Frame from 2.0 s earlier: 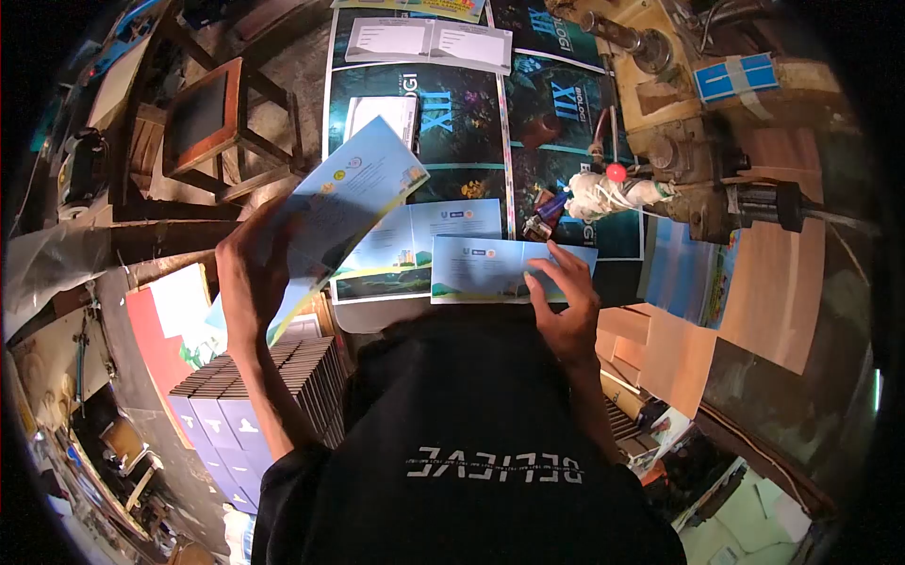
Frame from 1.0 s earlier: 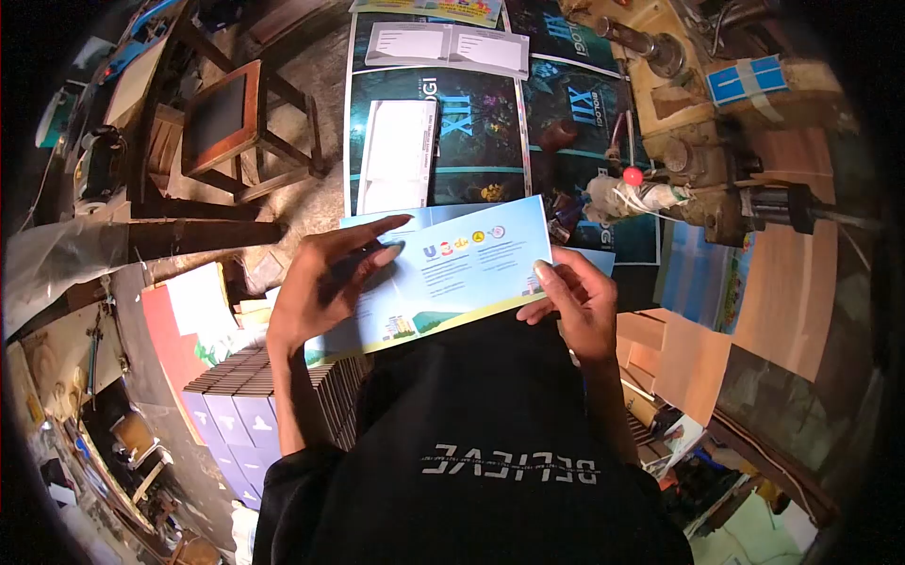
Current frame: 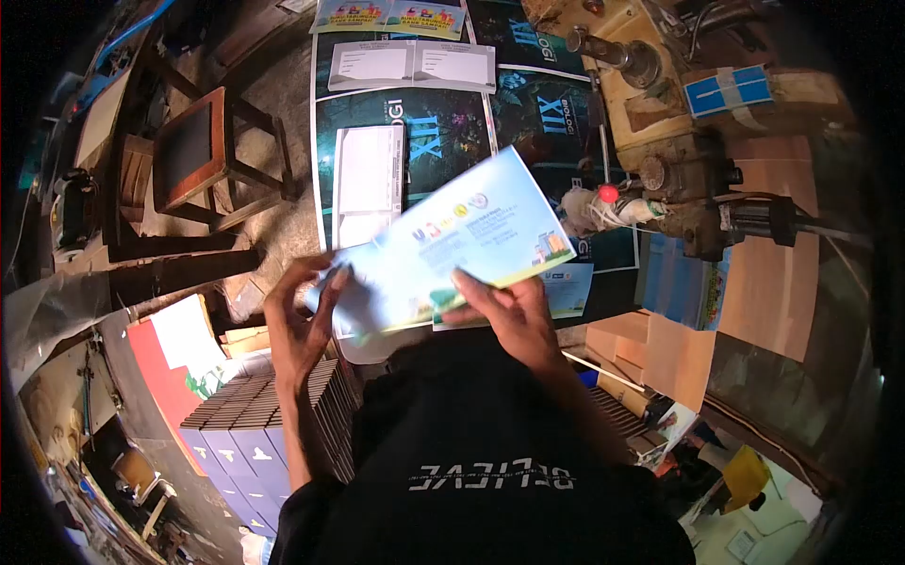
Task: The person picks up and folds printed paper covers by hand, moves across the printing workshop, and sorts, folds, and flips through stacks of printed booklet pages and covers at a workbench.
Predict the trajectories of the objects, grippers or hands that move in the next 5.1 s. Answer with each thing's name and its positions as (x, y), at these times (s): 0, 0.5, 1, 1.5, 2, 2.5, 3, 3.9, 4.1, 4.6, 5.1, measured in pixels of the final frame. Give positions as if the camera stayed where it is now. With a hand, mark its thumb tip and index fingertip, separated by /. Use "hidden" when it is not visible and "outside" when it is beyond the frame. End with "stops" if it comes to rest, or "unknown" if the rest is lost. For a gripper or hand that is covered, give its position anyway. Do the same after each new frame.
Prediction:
blue booklet cover with a row of colorful logos: (455, 247) (518, 80) (642, 130) stops
bundle of blue and yellow booklet covers: (552, 292) (552, 292) (552, 292) (552, 292) (571, 321) (543, 334) (501, 347) (583, 338) (675, 350) (828, 395) (773, 358)
left hand: (331, 280)/(323, 260) outside outside outside (473, 326)/(454, 288) (426, 315)/(423, 305) (367, 349)/(380, 334) (460, 333)/(437, 283) (560, 345)/(543, 301) (720, 342)/(711, 335) (729, 276)/(737, 270)
right hand: (465, 281)/(462, 258) (512, 118)/(515, 82) (566, 263)/(562, 244) (589, 306)/(598, 293) (586, 295)/(589, 288) (579, 314)/(580, 306) (552, 322)/(552, 307) (642, 360)/(635, 341) (701, 358)/(693, 337) (763, 349)/(757, 327) (729, 345)/(734, 332)

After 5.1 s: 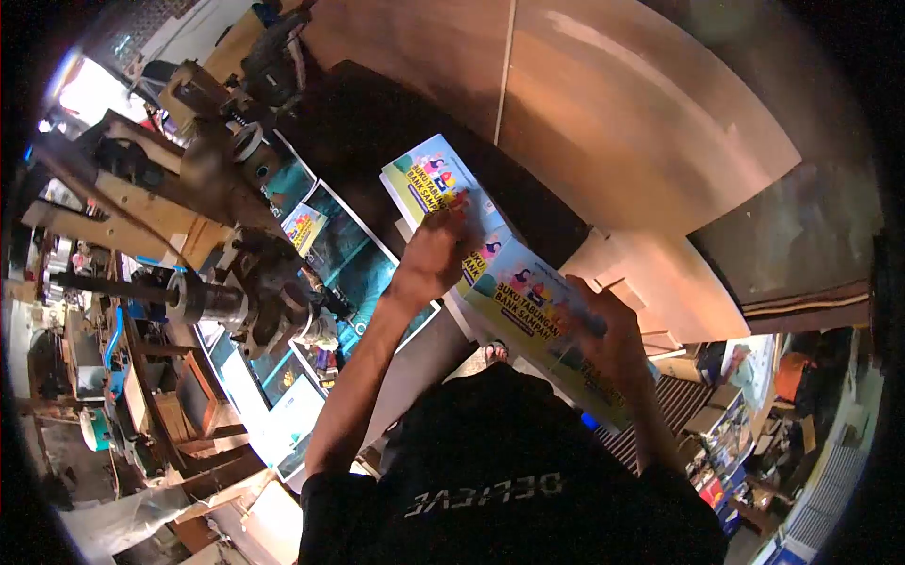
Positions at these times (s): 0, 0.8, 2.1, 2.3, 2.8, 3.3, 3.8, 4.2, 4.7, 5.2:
bundle of blue and yellow booklet covers: (544, 322) (505, 296) (502, 307) (499, 303) (500, 307) (481, 267) (471, 243) (471, 244) (471, 240) (462, 235)
left hand: (470, 242)/(472, 222) (441, 288)/(461, 236) (431, 277)/(442, 258) (455, 280)/(466, 261) (436, 154)/(420, 130) (427, 142)/(416, 153) (439, 165)/(427, 159) (434, 169)/(425, 153) (437, 167)/(426, 157) (443, 166)/(426, 156)
right hand: (570, 314)/(576, 284) (550, 281)/(550, 263) (536, 279)/(538, 263) (529, 263)/(530, 250) (516, 287)/(517, 282) (483, 242)/(490, 241) (488, 209)/(497, 208) (500, 290)/(513, 222) (517, 337)/(494, 243) (506, 335)/(506, 234)

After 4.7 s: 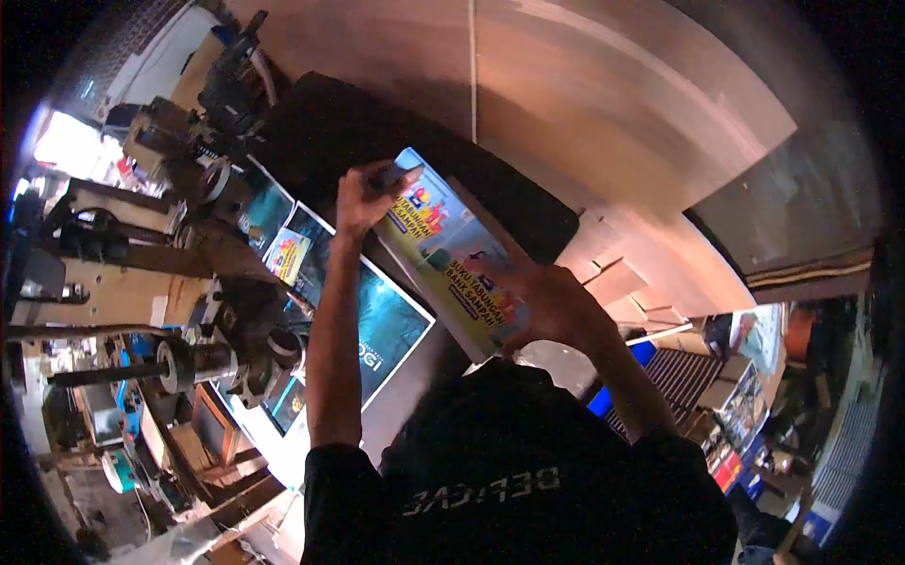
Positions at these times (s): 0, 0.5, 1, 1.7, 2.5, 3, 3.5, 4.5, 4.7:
left hand: (408, 181)/(397, 170) (413, 180)/(395, 170) (358, 208)/(371, 190) (446, 303)/(468, 286) (503, 351)/(445, 291) (510, 327)/(471, 288) (520, 342)/(473, 293) (417, 340)/(422, 316) (407, 416)/(408, 404)
right hand: (510, 354)/(474, 261) (499, 353)/(486, 249) (440, 182)/(449, 160) (518, 264)/(507, 266) (521, 316)/(490, 276) (413, 253)/(422, 246) (424, 263)/(417, 250) (573, 239)/(558, 232) (590, 295)/(597, 285)

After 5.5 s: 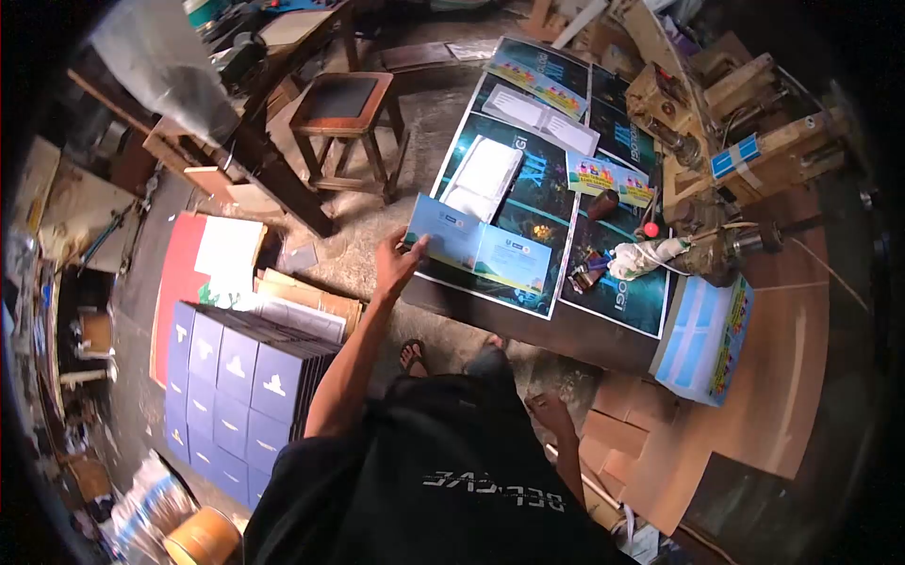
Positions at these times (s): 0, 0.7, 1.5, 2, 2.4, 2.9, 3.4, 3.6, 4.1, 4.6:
single blue booklet cover: (478, 244) (443, 171) (408, 64) (512, 46) (554, 65) (550, 58) (568, 264) (516, 290) (511, 299) (511, 299)
left hand: (425, 238)/(404, 223) (399, 105)/(405, 98) outside outside (582, 17)/(588, 26) (605, 35)/(606, 44) (532, 88)/(559, 78) (527, 87)/(553, 72) (525, 91)/(549, 84) (549, 84)/(550, 87)
right hand: (525, 403)/(533, 405) (475, 105)/(477, 112) (433, 67)/(439, 66) (580, 56)/(577, 61) (606, 66)/(607, 68) (573, 35)/(578, 43) (499, 206)/(490, 228) (481, 263)/(473, 277) (535, 182)/(552, 203) (576, 155)/(586, 169)

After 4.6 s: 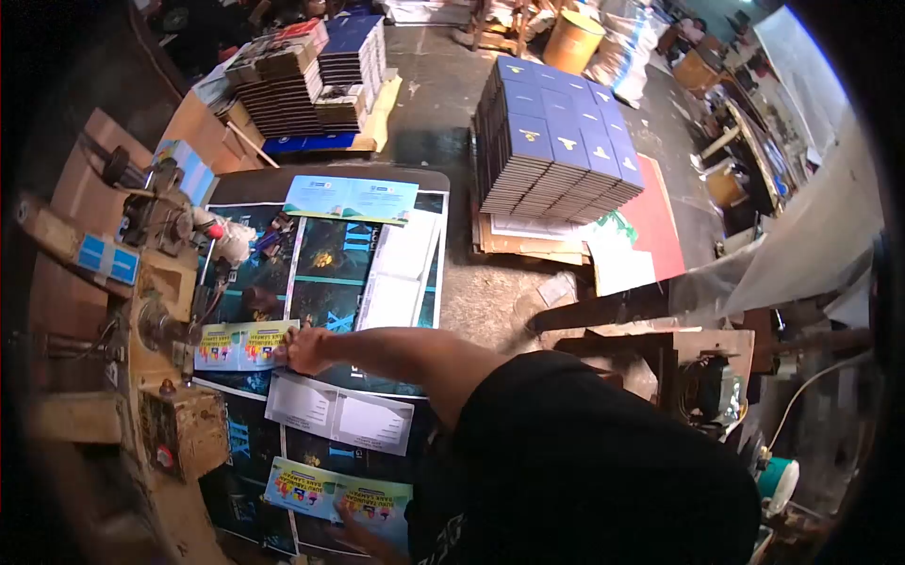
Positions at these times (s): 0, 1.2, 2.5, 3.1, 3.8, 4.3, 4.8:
blue booklet cover with a row of colorful logos: (246, 346) (317, 490) (269, 502) (264, 497) (261, 480) (263, 488) (264, 509)
small stack of blue and yellow booklet covers: (337, 497) (328, 508) (295, 541) (293, 550) (282, 543) (288, 545) (305, 522)
left hand: (343, 503)/(342, 506) (331, 503)/(325, 496) (320, 545)/(314, 538) (317, 546)/(309, 531) (313, 546)/(303, 525) (318, 553)/(307, 532) (332, 542)/(319, 517)
right hand: (290, 362)/(278, 350) (378, 503)/(364, 501) (300, 517)/(291, 510) (281, 520)/(262, 509) (302, 535)/(300, 525) (307, 538)/(308, 528) (299, 533)/(303, 527)

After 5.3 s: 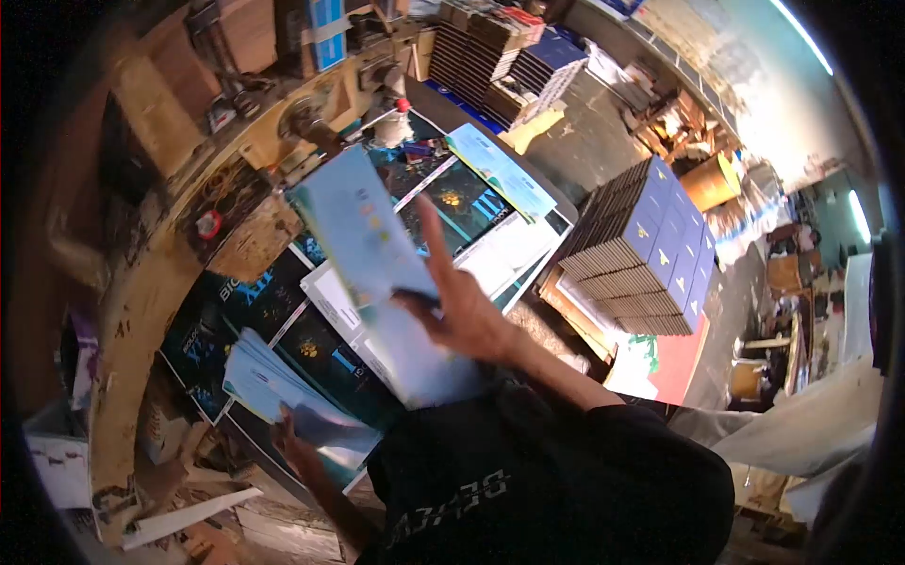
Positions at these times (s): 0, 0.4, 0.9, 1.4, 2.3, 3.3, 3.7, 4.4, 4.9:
blue booklet cover with a row of colorful logos: (385, 275) (456, 252) stops
small stack of blue and yellow booklet covers: (297, 400) (307, 409) (308, 412) (285, 416) (224, 443) (283, 434) (278, 434) (289, 402) (311, 386)
left hand: (297, 417)/(283, 411) (296, 411)/(289, 415) (294, 413)/(289, 414) (288, 431)/(266, 427) (256, 465)/(229, 464) (262, 482)/(255, 478) (251, 475)/(240, 472) (299, 413)/(281, 402) (379, 363)/(337, 355)
right hand: (405, 307)/(418, 214) (462, 243)/(469, 220) (514, 182)/(534, 153) (525, 165)/(521, 135) (296, 425)/(272, 407) (322, 381)/(301, 369) (324, 398)/(317, 391) (372, 427)/(369, 414) (401, 337)/(412, 295)

